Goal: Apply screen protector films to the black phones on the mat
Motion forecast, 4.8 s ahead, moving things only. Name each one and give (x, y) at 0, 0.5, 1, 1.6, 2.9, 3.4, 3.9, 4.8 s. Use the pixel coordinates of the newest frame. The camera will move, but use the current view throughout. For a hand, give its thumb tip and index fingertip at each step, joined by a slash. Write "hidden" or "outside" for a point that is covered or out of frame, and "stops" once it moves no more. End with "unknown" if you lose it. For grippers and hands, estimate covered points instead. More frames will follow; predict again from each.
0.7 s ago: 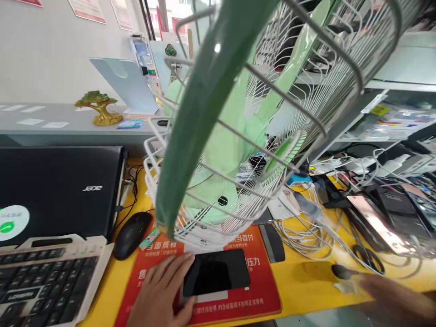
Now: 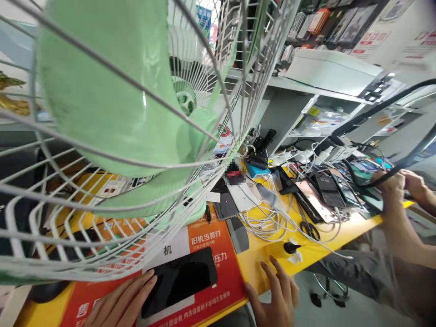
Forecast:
white cleaning cloth: (295, 258) (306, 255) (276, 297) (223, 292) hidden hidden (197, 305) (160, 265)
yellow bottle with black cap: (281, 249) (281, 249) (281, 249) (265, 283) (287, 248) stops
right hand: (249, 283)/(262, 267) (303, 254)/(301, 256) (288, 313)/(283, 303) (263, 285)/(258, 266) (283, 252)/(291, 245) unknown

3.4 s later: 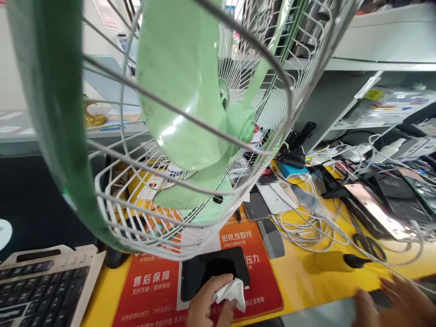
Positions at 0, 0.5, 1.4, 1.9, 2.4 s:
white cleaning cloth: hidden (230, 303) (191, 256) (183, 269) (184, 281)

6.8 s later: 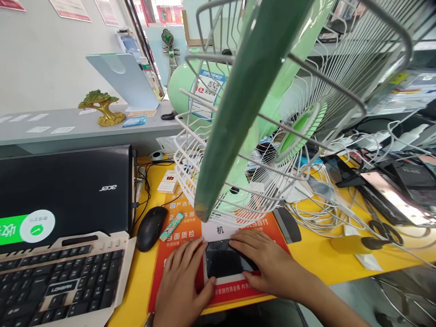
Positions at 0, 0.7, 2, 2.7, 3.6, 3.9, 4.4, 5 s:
left hand: (205, 272)/(207, 244) (205, 273)/(207, 245) (204, 271)/(208, 245) (213, 288)/(201, 249) (218, 279)/(214, 241) (211, 276)/(213, 239) stops
right hand: (253, 271)/(229, 245) (251, 272)/(229, 241) (250, 268)/(235, 247) (234, 252)/(231, 259) (237, 275)/(230, 252) (239, 273)/(232, 250) (243, 271)/(229, 251) (243, 270)/(228, 253)

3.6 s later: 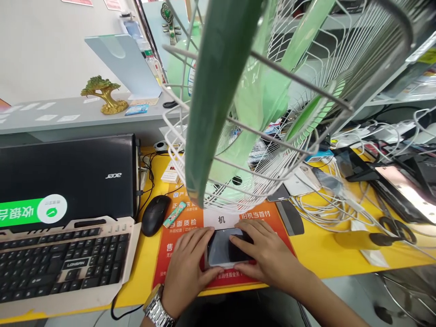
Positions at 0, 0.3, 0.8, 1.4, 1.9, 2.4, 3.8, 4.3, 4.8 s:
left hand: (218, 265)/(215, 230) (212, 262)/(214, 228) (211, 262)/(217, 227) (211, 261)/(217, 227) (211, 261)/(216, 226) (210, 261)/(208, 222) (210, 260)/(217, 245) (210, 262)/(215, 244) (209, 264)/(215, 240)
right hand: (237, 263)/(230, 240) (239, 260)/(232, 239) (243, 259)/(230, 239) (242, 259)/(229, 241) (243, 259)/(228, 241) (243, 259)/(230, 232) (259, 266)/(248, 253) (287, 218)/(298, 207) (287, 223)/(289, 210)

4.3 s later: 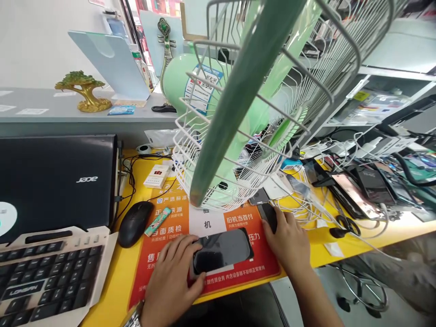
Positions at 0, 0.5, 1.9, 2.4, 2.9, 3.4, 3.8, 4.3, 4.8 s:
black and gray squeegee: (268, 216) (271, 220) (245, 238) (247, 239) (232, 247) (203, 257) (222, 248) (212, 248) (208, 252)
clear screen protector film: (221, 251) (220, 251) (231, 240) stops
black phone: (223, 251) (223, 251) (223, 251) (223, 251) (223, 251) (223, 251) (229, 244) (229, 243) (231, 245)
left hand: (195, 268)/(201, 249) (194, 271)/(201, 245) (189, 269)/(197, 245) (189, 269)/(198, 244) (190, 269)/(198, 245) (189, 271)/(195, 242) (194, 269)/(199, 244) stops
right hand: (267, 219)/(275, 208) (267, 223)/(268, 211) (245, 240)/(242, 223) (247, 242)/(244, 225) (238, 254)/(233, 233) (216, 260)/(208, 238) (227, 250)/(223, 231) (219, 251)/(214, 234) (218, 253)/(212, 237)

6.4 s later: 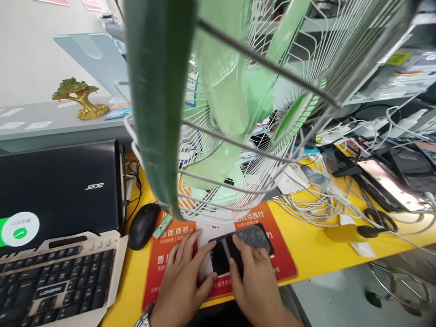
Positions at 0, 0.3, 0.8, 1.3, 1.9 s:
black and gray squeegee: (232, 253) (265, 241) (240, 249) (274, 240) (273, 239)
right hand: (246, 252)/(241, 235) (263, 243)/(262, 228) (253, 250)/(247, 234) (270, 243)/(270, 227) (273, 242)/(271, 228)

